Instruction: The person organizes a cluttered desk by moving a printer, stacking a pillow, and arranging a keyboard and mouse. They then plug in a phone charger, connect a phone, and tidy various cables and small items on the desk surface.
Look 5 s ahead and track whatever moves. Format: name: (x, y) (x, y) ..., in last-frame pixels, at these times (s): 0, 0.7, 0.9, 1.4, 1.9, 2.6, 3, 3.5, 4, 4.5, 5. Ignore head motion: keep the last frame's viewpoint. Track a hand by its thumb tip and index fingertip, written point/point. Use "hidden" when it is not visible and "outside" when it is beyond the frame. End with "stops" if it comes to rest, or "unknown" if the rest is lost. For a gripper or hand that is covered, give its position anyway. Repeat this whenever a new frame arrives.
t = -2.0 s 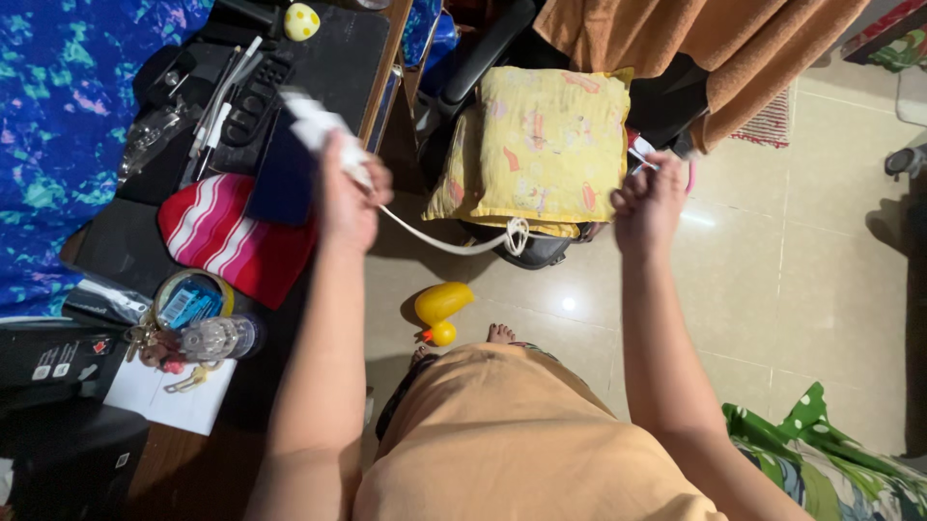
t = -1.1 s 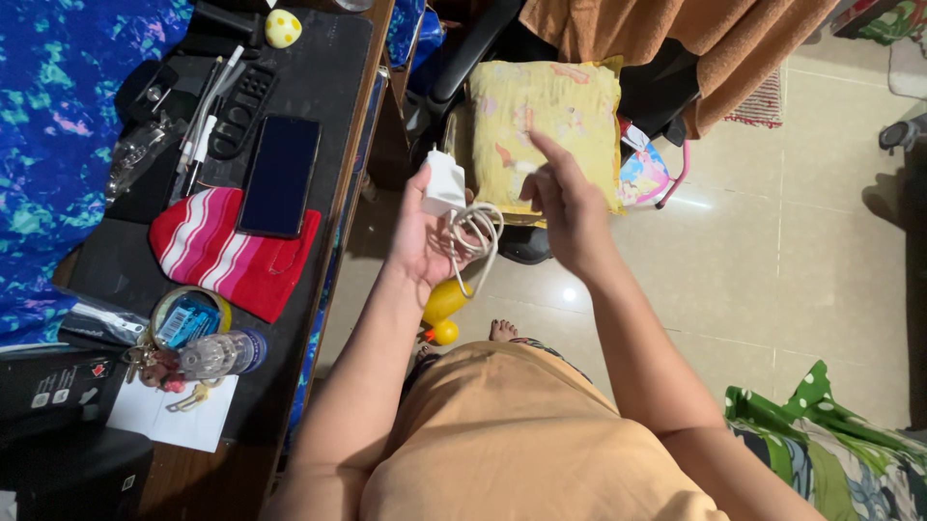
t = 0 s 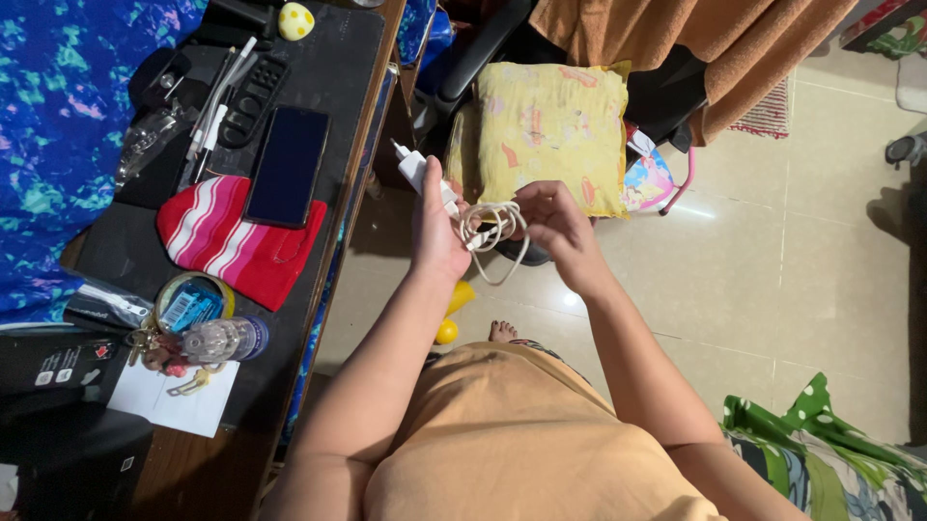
white phone charger with cable: (446, 197) (436, 179) (423, 195) (400, 220) (418, 208) (454, 172) (521, 219) (679, 186) (762, 151) (786, 16) outside
dark smartphone: (287, 166) (287, 166) (287, 166) (287, 166) (287, 166) (287, 166) (297, 142) (683, 224) (804, 141) (839, 20) outside
black office chair with towel and pillows: (594, 109) (594, 109) (594, 109) (594, 109) (594, 109) (594, 109) (594, 109) (594, 109) (594, 109) (594, 109) (616, 78)
left hand: (429, 161)/(449, 185) (443, 168)/(453, 173) (413, 190)/(448, 203) (423, 230)/(388, 218) (432, 243)/(398, 221) (353, 186)/(297, 147) (344, 166)/(267, 129) (635, 264)/(662, 220) (738, 189)/(767, 161) (800, 71)/(783, 50) outside
right hand: (529, 232)/(521, 198) (525, 223)/(521, 212) (619, 165)/(595, 175) (617, 140)/(619, 121) (410, 216)/(409, 198) (454, 169)/(445, 164) (520, 218)/(514, 212) (681, 187)/(659, 179) (781, 145)/(739, 156) outside outside

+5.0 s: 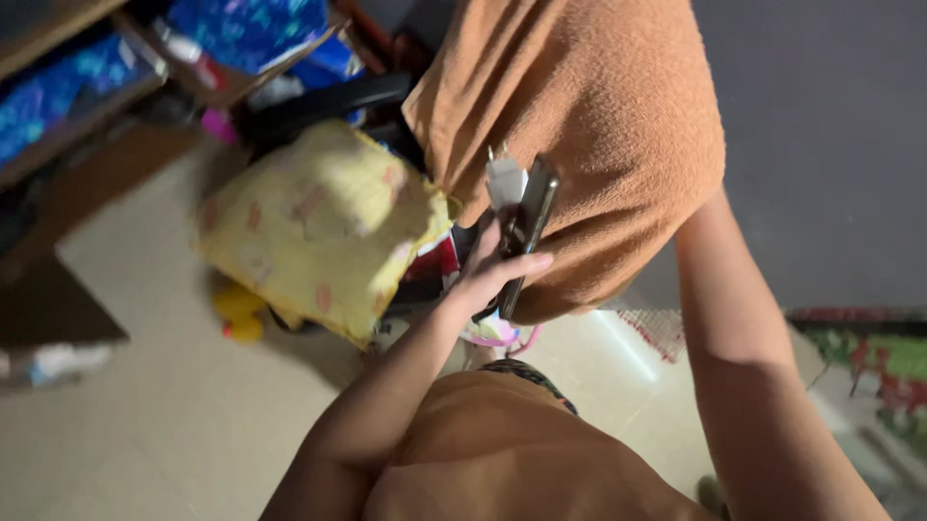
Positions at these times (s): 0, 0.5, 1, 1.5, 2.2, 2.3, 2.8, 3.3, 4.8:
white phone charger with cable: (504, 182) (536, 254) (409, 340) outside (579, 480) (577, 470) (582, 441) (600, 412) outside
dark smartphone: (529, 232) (568, 320) (454, 449) outside (674, 502) (667, 492) (663, 468) (680, 442) (458, 13)
black office chair with towel and pillows: (463, 210) (448, 208) (414, 233) (321, 253) (296, 329) stops
left hand: (544, 258)/(534, 207) (581, 341)/(560, 270) (468, 430)/(440, 349) outside (668, 509)/(593, 473) (663, 501)/(588, 466) (661, 479)/(595, 442) (677, 456)/(614, 414) (464, 71)/(459, 30)
right hand: (702, 64)/(647, 59) (612, 132)/(576, 126) (532, 268)/(506, 247) (467, 447)/(455, 384) (582, 361)/(562, 337) (583, 364)/(563, 343) (598, 377)/(584, 371) (615, 373)/(597, 367) outside

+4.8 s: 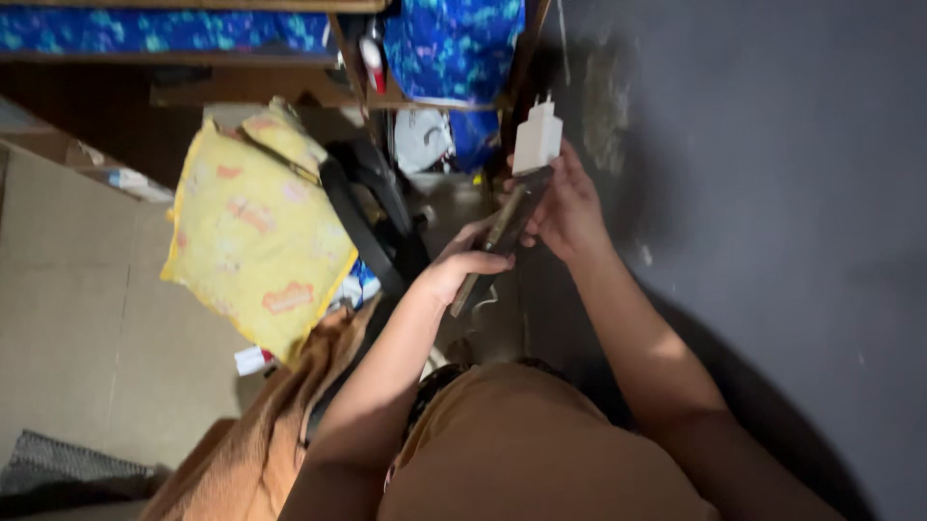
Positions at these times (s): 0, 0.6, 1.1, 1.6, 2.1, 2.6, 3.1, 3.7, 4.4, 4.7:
white phone charger with cable: (537, 143) outside outside outside outside outside outside outside outside outside
dark smartphone: (500, 239) (541, 13) outside outside outside outside outside (301, 107) (304, 59) (323, 83)
left hand: (498, 265)/(530, 223) (550, 29)/outside outside outside outside outside outside (289, 108)/(316, 80) (319, 103)/(324, 46) (337, 122)/(351, 80)
right hand: (562, 161)/(541, 134) outside outside outside outside outside outside (352, 72)/(345, 89) outside outside

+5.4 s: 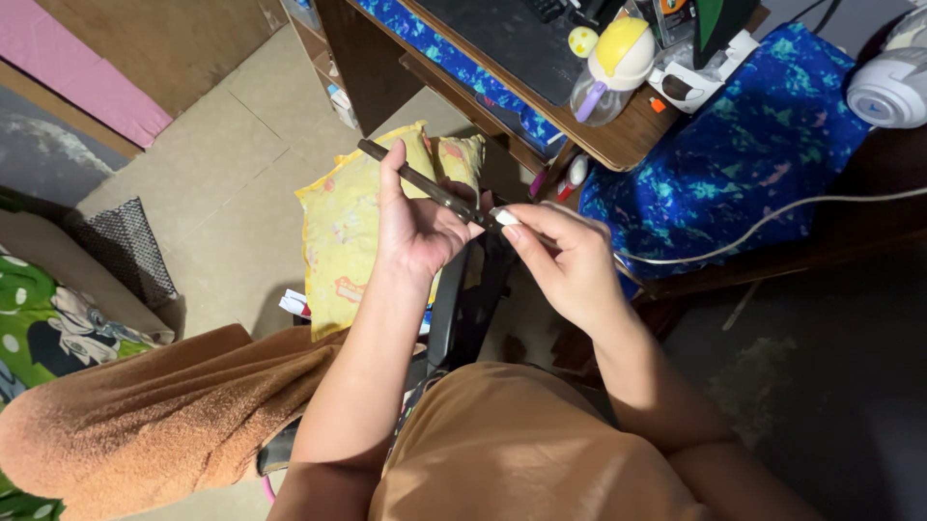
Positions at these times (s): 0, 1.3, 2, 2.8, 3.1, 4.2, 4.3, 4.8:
white phone charger with cable: (681, 260) (707, 254) (764, 271) stops
dark smartphone: (430, 187) (463, 183) (523, 197) (530, 223) (532, 227) (534, 239) stops
left hand: (395, 145)/(452, 164) (462, 154)/(476, 158) (441, 144)/(514, 131) (446, 161)/(560, 165) (448, 166)/(560, 163) (451, 179)/(567, 182) (453, 177)/(574, 186) (467, 167)/(591, 199)
right hand: (510, 228)/(507, 212) (514, 241)/(529, 191) (581, 235)/(576, 191) (603, 245)/(572, 217) (605, 245)/(575, 218) (606, 263)/(573, 233) stops

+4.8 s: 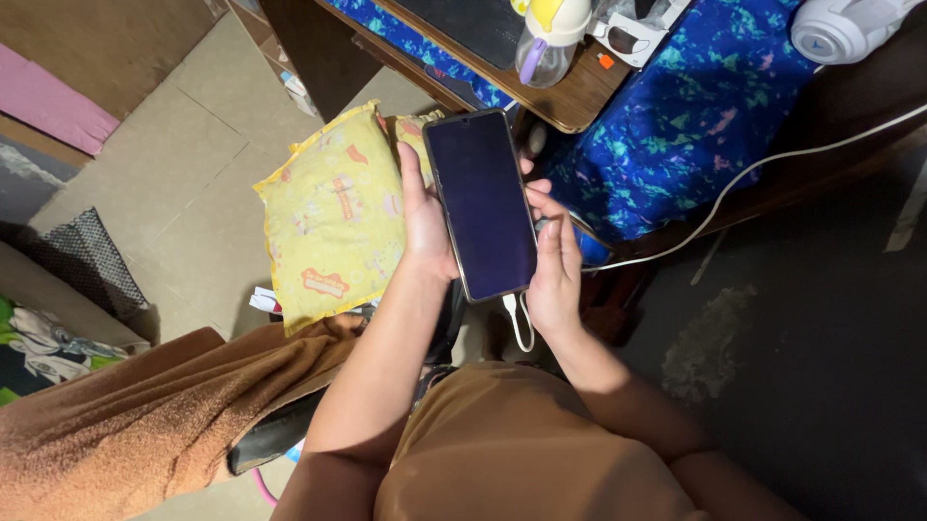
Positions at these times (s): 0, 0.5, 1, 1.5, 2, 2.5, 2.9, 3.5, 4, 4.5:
white phone charger with cable: (710, 220) (710, 220) (710, 220) (710, 220) (710, 220) (710, 220) (710, 220) (710, 220) (710, 220) (802, 154)
dark smartphone: (482, 205) (553, 157) (577, 126) (568, 104) (543, 70) (543, 66) (553, 62) stops
sippy cup with yellow lid: (552, 36) (552, 36) (553, 22) outside outside outside stops
left hand: (396, 137)/(528, 159) (501, 114)/(512, 126) (530, 65)/(525, 65) (497, 43)/(505, 57) (479, 5)/(481, 18) (524, 78)/(510, 69) (542, 79)/(521, 62) (528, 118)/(526, 114) (590, 156)/(593, 152) (568, 198)/(564, 195)
right hand: (554, 221)/(523, 198) (597, 176)/(582, 157) (604, 148)/(599, 140) (599, 116)/(592, 105) (580, 70)/(578, 61) (571, 83)/(583, 66) (570, 90)/(589, 63) outside (712, 143)/(763, 126) (761, 170)/(764, 172)

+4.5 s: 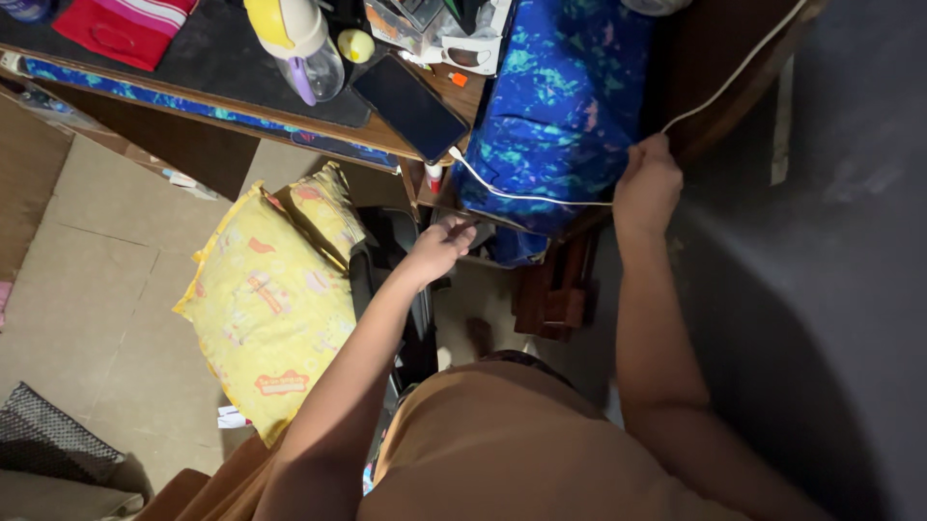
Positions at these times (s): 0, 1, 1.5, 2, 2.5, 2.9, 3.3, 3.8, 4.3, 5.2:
white phone charger with cable: (659, 137) (601, 193) stops
black office chair with towel and pillows: (282, 405) (282, 405) (282, 405) (282, 405) (299, 428) (306, 419) (289, 401) (176, 288) stops
left hand: (474, 230)/(471, 224) (512, 183)/(508, 150) (503, 181)/(491, 147) (403, 325)/(384, 308) outside outside outside outside/(268, 516) (376, 381)/(350, 348) (491, 126)/(503, 118)
right hand: (636, 148)/(638, 151) (592, 182)/(611, 166) (579, 174)/(614, 147) (386, 269)/(379, 246) (359, 449)/(341, 431) (346, 481)/(334, 461) (344, 454)/(333, 440) (362, 409)/(351, 403) (415, 304)/(414, 292) (636, 162)/(636, 157)

